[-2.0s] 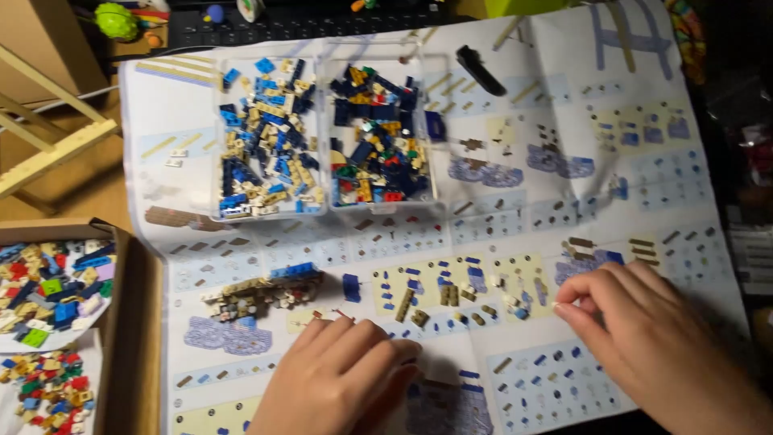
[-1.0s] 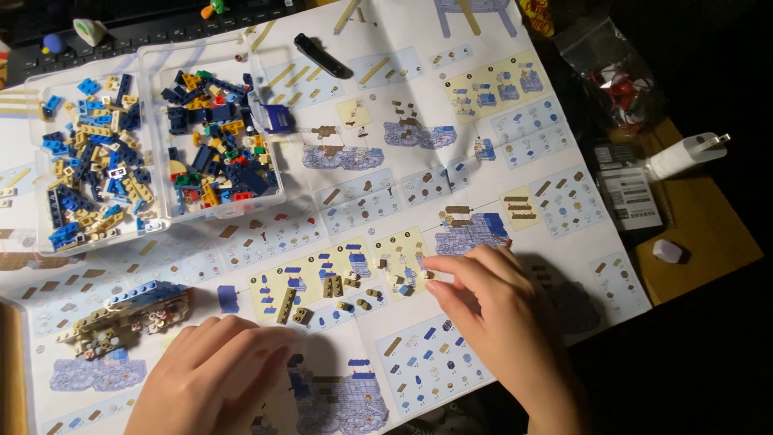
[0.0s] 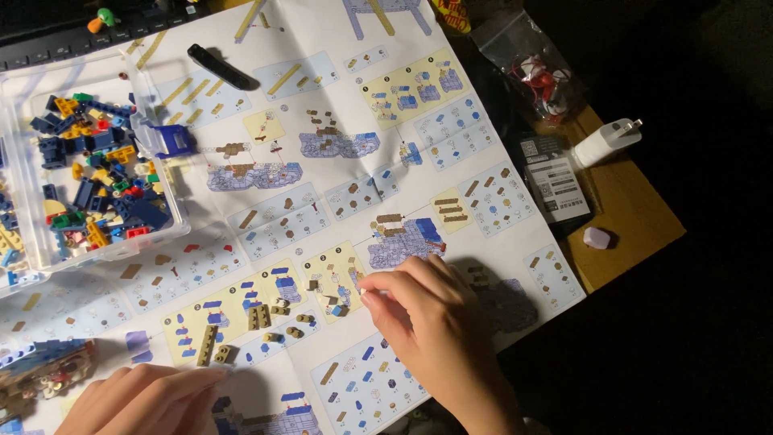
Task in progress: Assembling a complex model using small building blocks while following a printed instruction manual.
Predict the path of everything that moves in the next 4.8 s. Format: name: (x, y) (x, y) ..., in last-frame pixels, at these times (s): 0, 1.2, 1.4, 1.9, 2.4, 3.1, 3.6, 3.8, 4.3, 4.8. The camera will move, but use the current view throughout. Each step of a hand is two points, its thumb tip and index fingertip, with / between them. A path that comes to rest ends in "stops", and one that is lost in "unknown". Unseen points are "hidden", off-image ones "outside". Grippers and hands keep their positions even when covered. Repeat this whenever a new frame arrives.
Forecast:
small cream brick: (362, 291) (368, 291) (367, 288) (446, 291) (350, 269) hidden hidden hidden hidden hidden
left hand: (217, 387)/(220, 373) (219, 396)/(218, 374) (215, 395)/(218, 376) (214, 397)/(220, 382) (213, 390)/(222, 376) (219, 393)/(228, 375) (223, 393)/(231, 376) (226, 393)/(231, 380) (186, 407)/(187, 415) (245, 378)/(251, 406)
right hand: (366, 294)/(364, 287) (368, 297)/(373, 290) (372, 293)/(369, 284) (451, 294)/(446, 294) (354, 283)/(349, 270) (339, 286)/(330, 265) (329, 291)/(326, 289) (327, 300)/(323, 287) (232, 171)/(230, 168) outside/(7, 123)

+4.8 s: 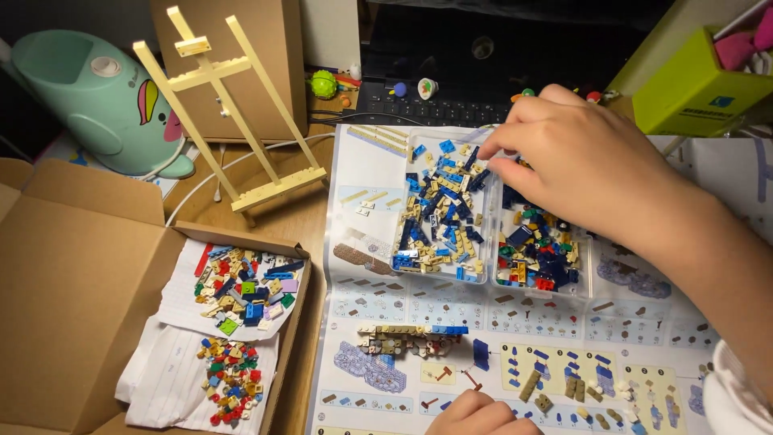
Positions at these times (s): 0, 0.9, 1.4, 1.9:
small white round piece: hidden hidden (512, 155) outside
left hand: (549, 426)/outside (546, 417)/outside outside outside
right hand: (497, 160)/(488, 159) (459, 158)/(461, 158) (526, 157)/(534, 158) outside

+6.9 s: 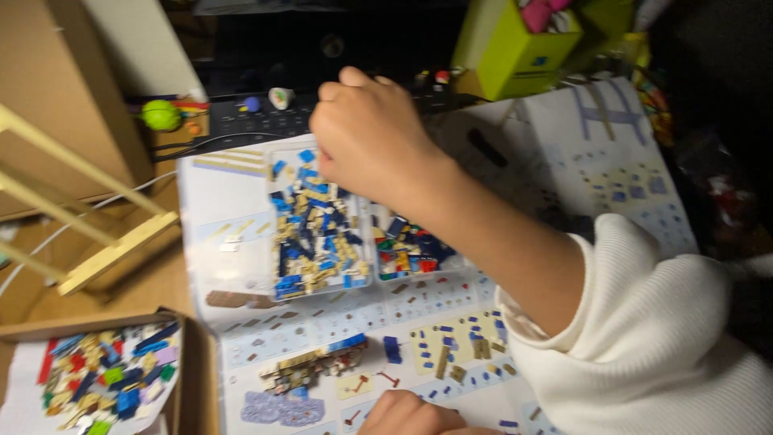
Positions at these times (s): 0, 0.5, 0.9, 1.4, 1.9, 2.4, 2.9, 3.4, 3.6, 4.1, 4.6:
left hand: (456, 433)/(469, 421) (453, 420)/(464, 406) (458, 398)/(475, 390) (474, 403)/(485, 399) outside (262, 407)/(359, 331) (97, 417)/(215, 299) (106, 406)/(216, 299) (105, 407)/(215, 299) (112, 402)/(220, 302) (117, 395)/(222, 301)
right hand: (335, 146)/(339, 152) (573, 395)/(580, 406) (569, 398)/(580, 403) (538, 389)/(555, 386) (626, 367)/(609, 349) (414, 239)/(413, 230) (358, 204)/(354, 204) (349, 207)/(352, 204) (347, 206)/(348, 203) (336, 210)/(343, 202) (337, 213)/(345, 214)

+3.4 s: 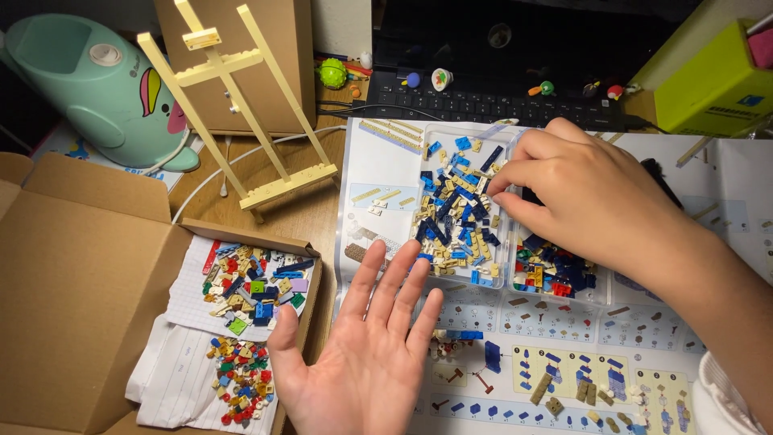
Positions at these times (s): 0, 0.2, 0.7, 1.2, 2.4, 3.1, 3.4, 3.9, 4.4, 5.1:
small tan brick: hidden hidden hidden hidden (434, 263) (386, 312) (370, 314) stops
left hand: (289, 304)/(382, 245) (289, 304)/(382, 245) (291, 303)/(383, 249) (294, 298)/(384, 248) (298, 296)/(386, 243) (298, 294)/(384, 240) (328, 292)/(359, 248) (320, 289)/(365, 247) stops
right hand: (499, 197)/(498, 195) (497, 195)/(494, 193) (483, 196)/(489, 190) (485, 199)/(487, 202) (442, 262)/(444, 254) (541, 218)/(529, 212) (529, 227)/(517, 224) (491, 266)/(486, 260) (479, 262)/(483, 258) (473, 257)/(481, 252)

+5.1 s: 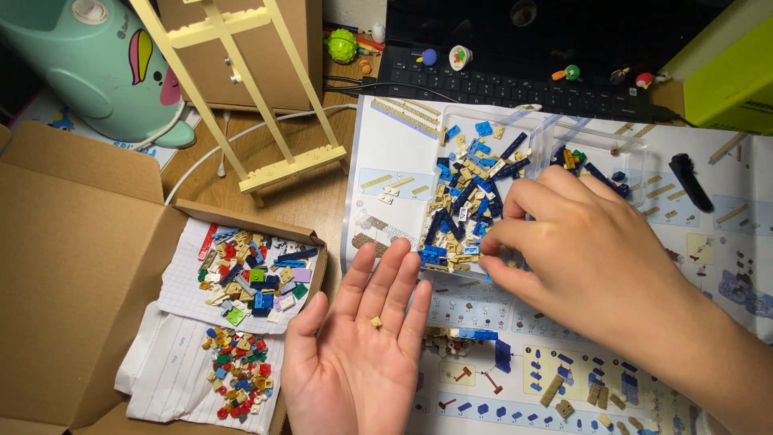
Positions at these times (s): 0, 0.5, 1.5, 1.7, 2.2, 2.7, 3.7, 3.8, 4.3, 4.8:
right hand: (486, 259)/(495, 254) (490, 261)/(497, 254) (455, 253)/(462, 247) (458, 257)/(463, 249) (455, 255)/(458, 244) (455, 254)/(464, 249) (455, 252)/(458, 244) (452, 251)/(455, 244) (454, 254)/(459, 242) (454, 251)/(462, 239)

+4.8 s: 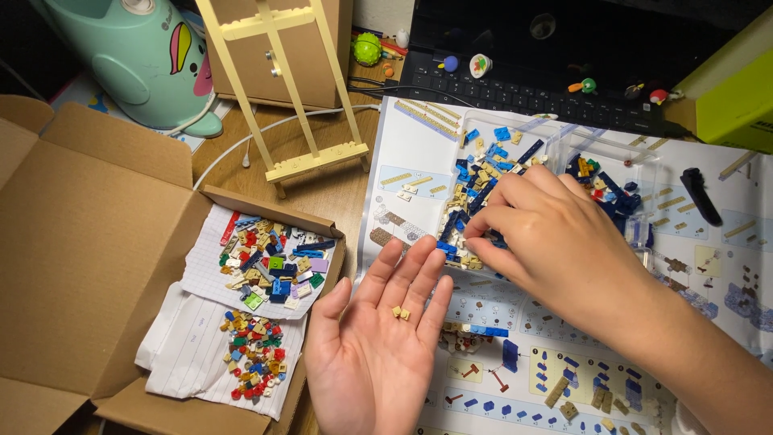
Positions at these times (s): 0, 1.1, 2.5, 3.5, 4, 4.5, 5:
small tan brick: (396, 312) (485, 396) hidden hidden hidden hidden hidden
small tan brick: (405, 314) (489, 406) hidden hidden hidden hidden hidden
small tan brick: hidden (491, 389) outside outside outside hidden hidden
left hand: (349, 282)/(399, 244) (438, 343)/(513, 313) outside/(680, 417) (633, 422)/(688, 419) (618, 423)/(618, 352) (646, 420)/(687, 369) (601, 412)/(721, 369)
right hand: (468, 246)/(476, 236) (580, 422)/(577, 399) outside outside outside (646, 406)/(651, 392) outside/(712, 418)

